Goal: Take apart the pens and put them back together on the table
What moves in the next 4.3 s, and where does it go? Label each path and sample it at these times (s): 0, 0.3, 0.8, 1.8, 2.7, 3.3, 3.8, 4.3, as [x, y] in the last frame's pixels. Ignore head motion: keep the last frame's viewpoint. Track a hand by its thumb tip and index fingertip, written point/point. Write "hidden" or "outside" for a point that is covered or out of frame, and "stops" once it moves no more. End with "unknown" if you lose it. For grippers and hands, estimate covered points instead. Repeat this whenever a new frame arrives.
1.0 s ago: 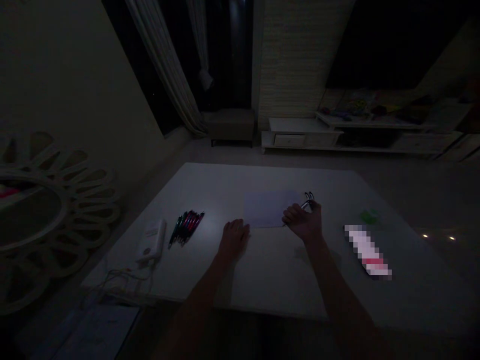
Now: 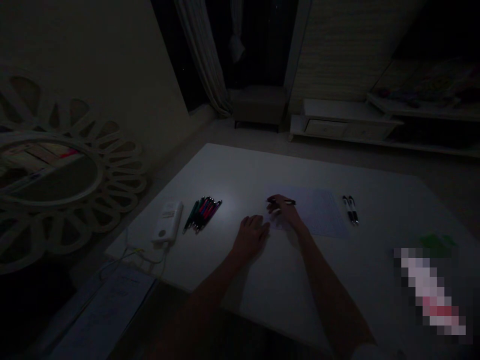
white pen with black grip: [281, 203] [284, 208] [280, 210] [357, 207] [363, 216] stops
red pen barrel: hidden hidden hidden hidden hidden hidden [237, 211] [292, 266]
black pen grip section: hidden hidden hidden hidden hidden hidden [236, 232] [305, 278]
left hand: [267, 233]/[271, 225] [267, 232]/[271, 225] [267, 232]/[271, 225] [266, 230]/[270, 224] [246, 218]/[245, 212] [200, 223]/[202, 221] [238, 229]/[238, 230] [288, 268]/[294, 261]
right hand: [276, 196]/[270, 201] [271, 205]/[269, 211] [270, 209]/[270, 215] [341, 208]/[350, 200] [363, 241]/[362, 234] [360, 284]/[353, 274] [338, 277]/[328, 266] [302, 276]/[298, 275]

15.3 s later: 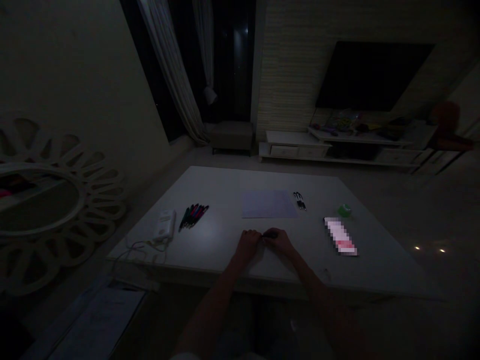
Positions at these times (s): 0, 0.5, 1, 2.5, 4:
black pen grip section: [268, 235] [268, 237] [268, 235] [275, 232] [272, 223]
right hand: [263, 236]/[263, 236] [263, 238]/[262, 238] [262, 237]/[263, 241] [271, 233]/[270, 232] [279, 229]/[278, 228]

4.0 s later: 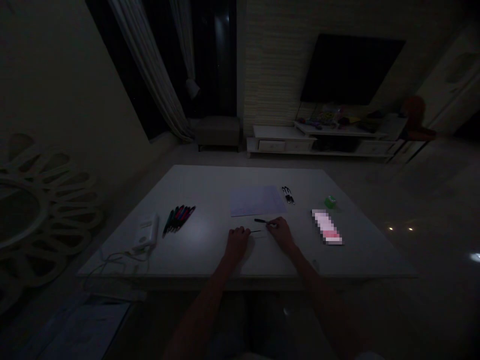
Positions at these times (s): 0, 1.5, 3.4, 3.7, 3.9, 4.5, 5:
left hand: [245, 237]/[249, 235] [248, 239]/[255, 233] outside/[233, 336] [231, 289]/[235, 280] [240, 246]/[241, 238] [244, 232]/[246, 230] [243, 231]/[245, 230]

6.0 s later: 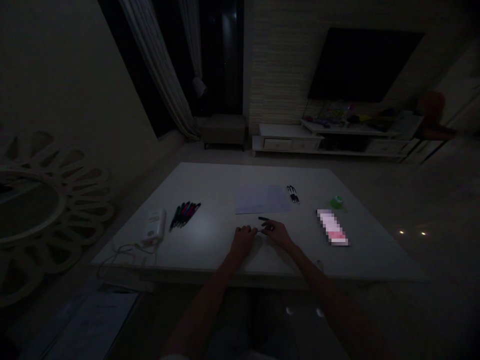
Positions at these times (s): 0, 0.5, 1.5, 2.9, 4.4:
black pen grip section: [265, 219] [264, 220] [265, 219] [270, 222] [261, 230]
right hand: [263, 229]/[262, 225] [265, 224]/[264, 223] [264, 225]/[261, 224] [272, 223]/[266, 222] [261, 226]/[264, 237]

